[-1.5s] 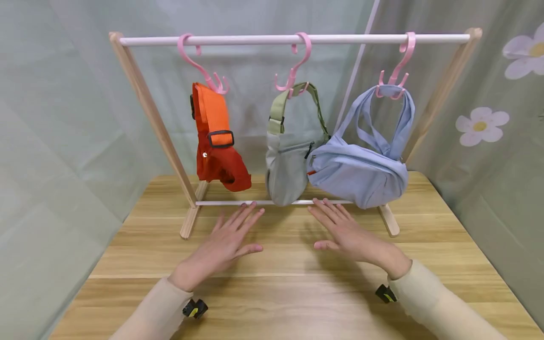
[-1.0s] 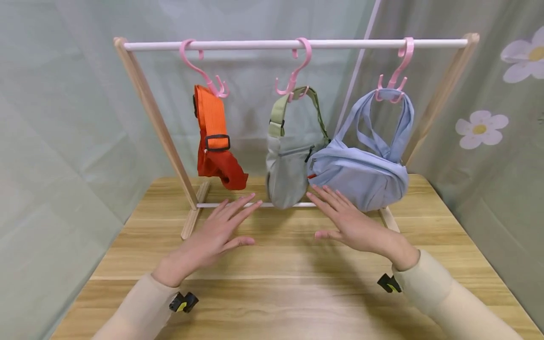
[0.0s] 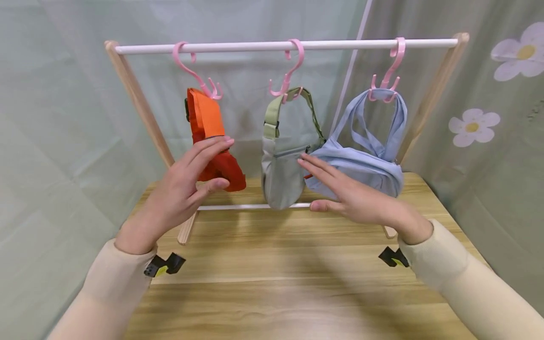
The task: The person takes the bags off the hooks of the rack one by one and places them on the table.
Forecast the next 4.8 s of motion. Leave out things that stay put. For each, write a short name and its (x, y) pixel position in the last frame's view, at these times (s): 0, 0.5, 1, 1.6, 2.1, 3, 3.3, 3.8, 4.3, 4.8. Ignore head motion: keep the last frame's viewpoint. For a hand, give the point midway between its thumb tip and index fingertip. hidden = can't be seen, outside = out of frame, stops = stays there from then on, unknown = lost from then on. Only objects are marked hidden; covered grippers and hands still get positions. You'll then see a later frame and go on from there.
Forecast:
orange waist bag: (223, 166) (223, 166) (223, 166) (223, 166) (223, 166) (235, 164) (236, 160) (237, 161) (244, 174) (242, 174)
left hand: (219, 163) (203, 126) (184, 68) (180, 46) (187, 47) (192, 43) (192, 43) (191, 47) (183, 43) (174, 113)
right hand: (296, 185) (293, 180) (287, 173) (279, 162) (243, 144) (211, 92) (198, 83) (189, 85) (193, 98) (194, 95)

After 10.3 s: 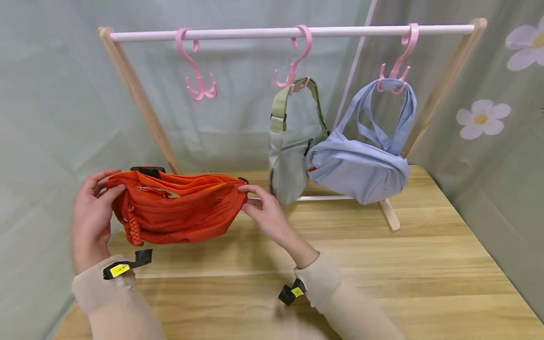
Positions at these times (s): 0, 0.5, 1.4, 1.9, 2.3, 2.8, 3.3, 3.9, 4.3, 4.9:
orange waist bag: (180, 210) (181, 216) (179, 225) (182, 230) (184, 232) stops
left hand: (110, 176) (114, 183) (121, 193) (129, 196) (134, 197) (137, 198) (130, 181) (152, 167) (163, 165) (194, 166)
right hand: (230, 198) (227, 204) (225, 215) (225, 217) (224, 219) (224, 219) (214, 219) (227, 207) (263, 181) (278, 176)

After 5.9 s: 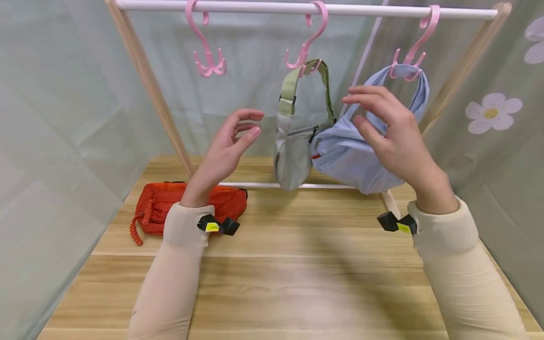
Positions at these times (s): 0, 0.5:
left hand: (251, 123) (266, 98)
right hand: (343, 109) (345, 43)

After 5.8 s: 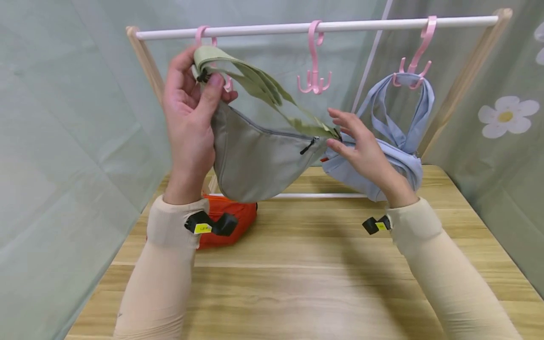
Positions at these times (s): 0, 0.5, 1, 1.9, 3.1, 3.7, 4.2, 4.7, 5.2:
gray-green sling bag: (262, 159) (265, 168) (277, 175) (299, 189) (309, 199) (306, 206) (305, 209) (305, 216) (305, 220)
left hand: (203, 61) (201, 77) (191, 110) (220, 143) (235, 163) (233, 161) (236, 163) (242, 170) (247, 177)
right hand: (319, 126) (316, 144) (345, 141) (370, 152) (376, 158) (370, 165) (368, 170) (360, 179) (357, 187)

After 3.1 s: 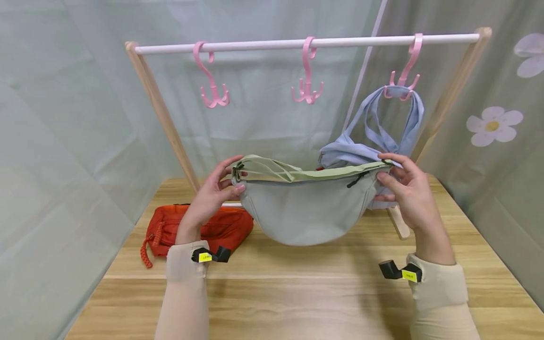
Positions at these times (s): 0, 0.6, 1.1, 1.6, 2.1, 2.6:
gray-green sling bag: (305, 207) (302, 214) (302, 217) (301, 224) (302, 228) (303, 230)
left hand: (232, 172) (230, 170) (233, 173) (239, 179) (244, 186) (247, 188)
right hand: (370, 167) (364, 173) (362, 178) (355, 187) (352, 194) (349, 194)

